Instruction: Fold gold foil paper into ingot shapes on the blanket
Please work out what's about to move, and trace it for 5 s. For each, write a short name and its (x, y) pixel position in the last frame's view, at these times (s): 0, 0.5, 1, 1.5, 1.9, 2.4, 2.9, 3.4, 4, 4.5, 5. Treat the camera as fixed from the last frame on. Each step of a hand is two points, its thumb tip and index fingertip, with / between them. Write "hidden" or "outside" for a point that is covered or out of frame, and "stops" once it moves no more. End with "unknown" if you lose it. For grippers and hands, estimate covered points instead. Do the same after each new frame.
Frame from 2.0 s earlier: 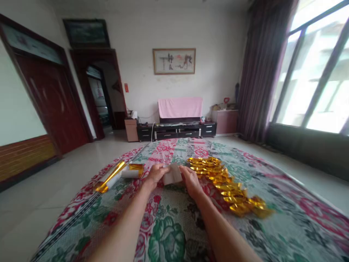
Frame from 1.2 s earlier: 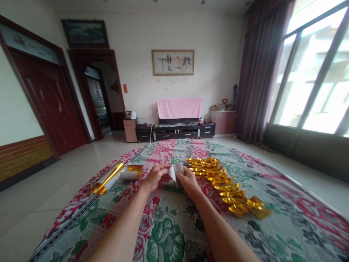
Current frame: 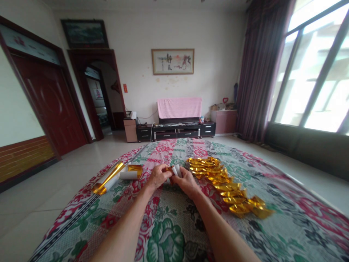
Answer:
right hand: (172, 176)/(172, 174) (175, 175)/(175, 170) (178, 176)/(173, 167) (175, 171)/(174, 168) (174, 175)/(175, 172) (177, 179)/(174, 173) (180, 179)/(174, 174) (180, 175)/(176, 170) (176, 170)/(171, 169) stops

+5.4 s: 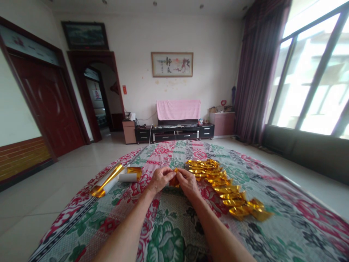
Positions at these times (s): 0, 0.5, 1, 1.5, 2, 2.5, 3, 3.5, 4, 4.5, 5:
gold foil sheet with white back: (174, 178) (174, 178) (174, 178) (175, 174) (175, 175) (175, 176) (175, 177) (174, 177) (167, 169) (172, 169) (174, 168)
left hand: (175, 173)/(174, 175) (175, 172)/(173, 175) (174, 172)/(173, 175) (173, 172)/(174, 171) (173, 172)/(174, 172) (174, 173)/(175, 170) (174, 173)/(176, 171) (173, 172)/(175, 171) (166, 168)/(167, 167) (171, 171)/(173, 167) (171, 170)/(175, 168)
right hand: (177, 172)/(173, 171) (178, 171)/(175, 172) (177, 172)/(175, 173) (178, 171)/(180, 167) (178, 172)/(177, 172) (177, 171)/(176, 171) (176, 172)/(175, 171) (178, 171)/(181, 166) (169, 178)/(164, 177) (174, 174)/(173, 167) (175, 175)/(172, 170)

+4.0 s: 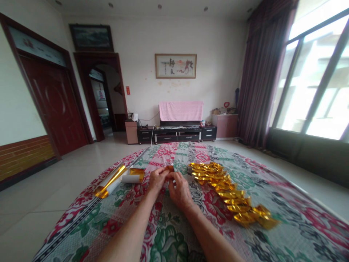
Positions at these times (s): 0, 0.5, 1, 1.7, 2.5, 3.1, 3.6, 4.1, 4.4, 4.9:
gold foil sheet with white back: (170, 171) (175, 172) (177, 171) (176, 171) (175, 173) (175, 174) (174, 172) (176, 173) (178, 180) (179, 182)
left hand: (169, 171)/(170, 169) (174, 174)/(176, 170) (174, 173)/(179, 171) (175, 174)/(179, 173) (175, 174)/(178, 174) (174, 173)/(176, 179) (173, 170)/(173, 174) (173, 171)/(173, 177) (175, 173)/(179, 175) (177, 174)/(179, 179)
right hand: (172, 181)/(167, 180) (177, 177)/(177, 170) (178, 177)/(175, 173) (179, 178)/(175, 174) (179, 178)/(176, 173) (178, 178)/(177, 173) (177, 176)/(177, 176) (178, 174)/(183, 167) (179, 172)/(179, 168) (179, 173)/(178, 174)

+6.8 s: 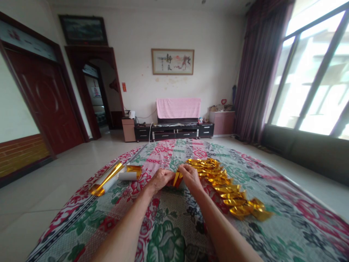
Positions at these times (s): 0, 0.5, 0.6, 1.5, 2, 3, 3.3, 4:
gold foil sheet with white back: (176, 179) (175, 180) (174, 179) (174, 175) (174, 174) (174, 176) (176, 172) (172, 172)
left hand: (177, 174)/(175, 182) (173, 174)/(174, 179) (172, 173)/(174, 177) (173, 170)/(175, 168) (173, 172)/(176, 167) (168, 164)/(175, 168) (174, 174)/(177, 168) (170, 170)/(171, 165)
right hand: (180, 167)/(179, 172) (178, 168)/(177, 172) (177, 169)/(175, 170) (179, 168)/(176, 164) (175, 172)/(177, 163) (172, 172)/(176, 163) (173, 171)/(177, 164) (176, 172)/(175, 167)

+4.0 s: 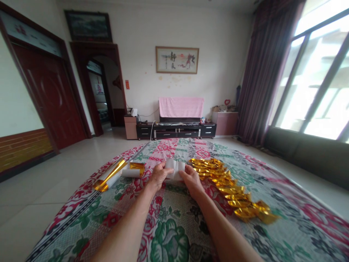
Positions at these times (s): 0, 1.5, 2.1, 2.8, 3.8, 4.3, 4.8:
gold foil sheet with white back: (175, 170) (175, 170) (174, 175) (174, 175) (174, 181) stops
left hand: (174, 168)/(174, 164) (177, 172)/(178, 165) (175, 176)/(173, 163) (173, 177)/(176, 168) (171, 178)/(175, 176) (172, 182)/(176, 176) (173, 182)/(176, 180)
right hand: (179, 171)/(179, 166) (177, 170)/(179, 165) (180, 174)/(181, 165) (178, 179)/(174, 179) (177, 179)/(173, 179) (180, 179)/(174, 180) (181, 179)/(176, 178)

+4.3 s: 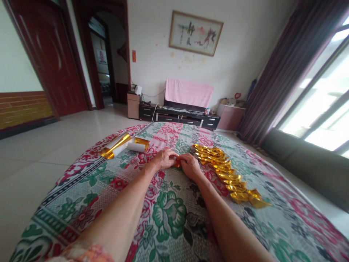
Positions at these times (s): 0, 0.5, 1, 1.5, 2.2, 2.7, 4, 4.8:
left hand: (175, 161)/(179, 157) (176, 162)/(179, 161) (175, 161)/(179, 160) (175, 161)/(179, 161) (175, 162)/(178, 161) (175, 162)/(178, 162) (175, 162)/(178, 163) (171, 153)/(170, 153)

